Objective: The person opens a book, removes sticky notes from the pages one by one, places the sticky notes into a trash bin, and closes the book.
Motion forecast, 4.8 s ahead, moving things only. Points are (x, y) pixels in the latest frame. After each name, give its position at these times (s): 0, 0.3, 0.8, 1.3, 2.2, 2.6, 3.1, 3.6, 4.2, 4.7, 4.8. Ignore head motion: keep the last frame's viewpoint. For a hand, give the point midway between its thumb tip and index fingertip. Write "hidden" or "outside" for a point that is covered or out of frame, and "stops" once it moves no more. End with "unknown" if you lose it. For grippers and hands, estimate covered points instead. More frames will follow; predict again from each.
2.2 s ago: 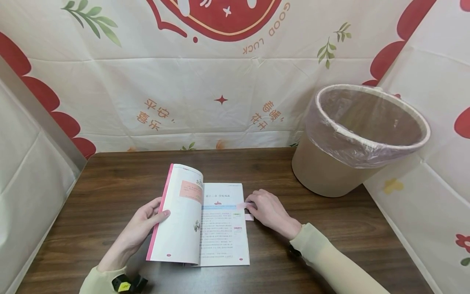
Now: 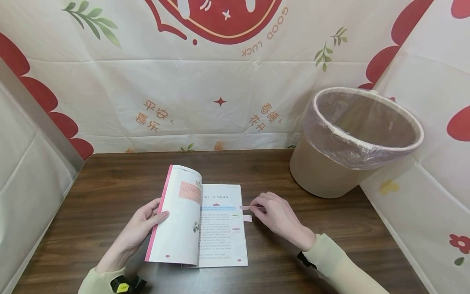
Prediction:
pink sticky tab: (246, 207) (248, 205) (249, 203) (253, 198) (270, 183) (280, 174) (299, 159) (319, 142) (337, 128) (352, 118) (354, 117)
right hand: (259, 210) (261, 208) (263, 205) (267, 201) (285, 186) (295, 177) (314, 163) (336, 146) (354, 132) (368, 122) (371, 120)

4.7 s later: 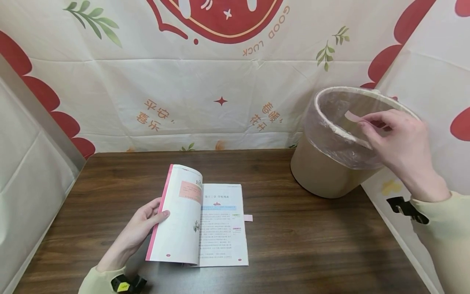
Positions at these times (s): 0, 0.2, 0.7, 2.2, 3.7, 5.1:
pink sticky tab: (354, 118) (356, 116) (363, 116) (358, 131) hidden hidden
right hand: (370, 121) (373, 120) (380, 122) (375, 131) (334, 143) (276, 189)

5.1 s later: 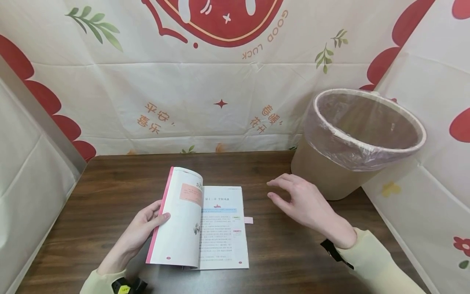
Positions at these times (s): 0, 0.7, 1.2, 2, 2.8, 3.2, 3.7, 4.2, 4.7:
right hand: (276, 190) (265, 205) (260, 213) (254, 218) (250, 221) (251, 217) stops

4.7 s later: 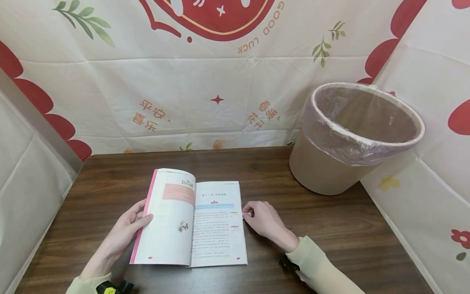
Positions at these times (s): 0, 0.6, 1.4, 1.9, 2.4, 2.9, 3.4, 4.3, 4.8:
pink sticky tab: (245, 212) (245, 212) (243, 205) (240, 202) (237, 199) (232, 198) (225, 196) (216, 197) (212, 197)
left hand: (161, 208) (161, 208) (163, 208) (164, 207) (167, 206) (169, 206) (171, 206) (174, 205) (181, 205)
right hand: (252, 214) (251, 213) (249, 207) (247, 205) (243, 204) (238, 202) (231, 201) (221, 197) (216, 197)

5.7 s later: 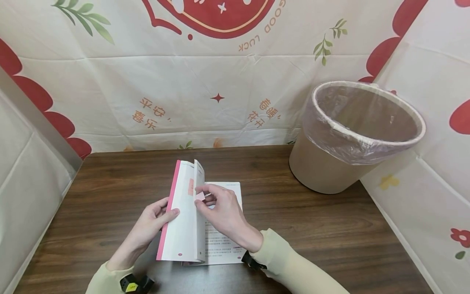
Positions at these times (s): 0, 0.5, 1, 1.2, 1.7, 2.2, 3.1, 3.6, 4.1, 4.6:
pink sticky tab: (200, 196) (193, 197) (189, 198) (187, 198) (185, 199) (186, 198) (204, 199) (230, 201) (240, 207) (242, 212)
yellow square sticky note: hidden hidden hidden hidden hidden hidden (201, 232) (212, 233) stops
right hand: (204, 196) (198, 197) (194, 198) (192, 198) (190, 199) (192, 199) (210, 199) (236, 203) (247, 208) (251, 212)

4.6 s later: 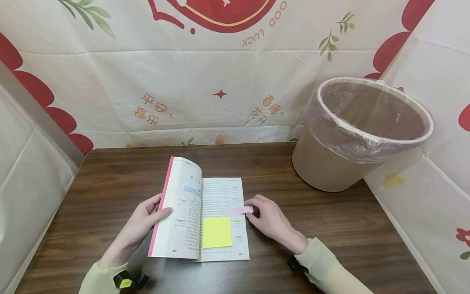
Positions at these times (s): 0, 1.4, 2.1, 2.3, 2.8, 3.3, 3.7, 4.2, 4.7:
right hand: (253, 210) (237, 225) (227, 240) (225, 242) (225, 241) (225, 238) (226, 237) (227, 231) (228, 229)

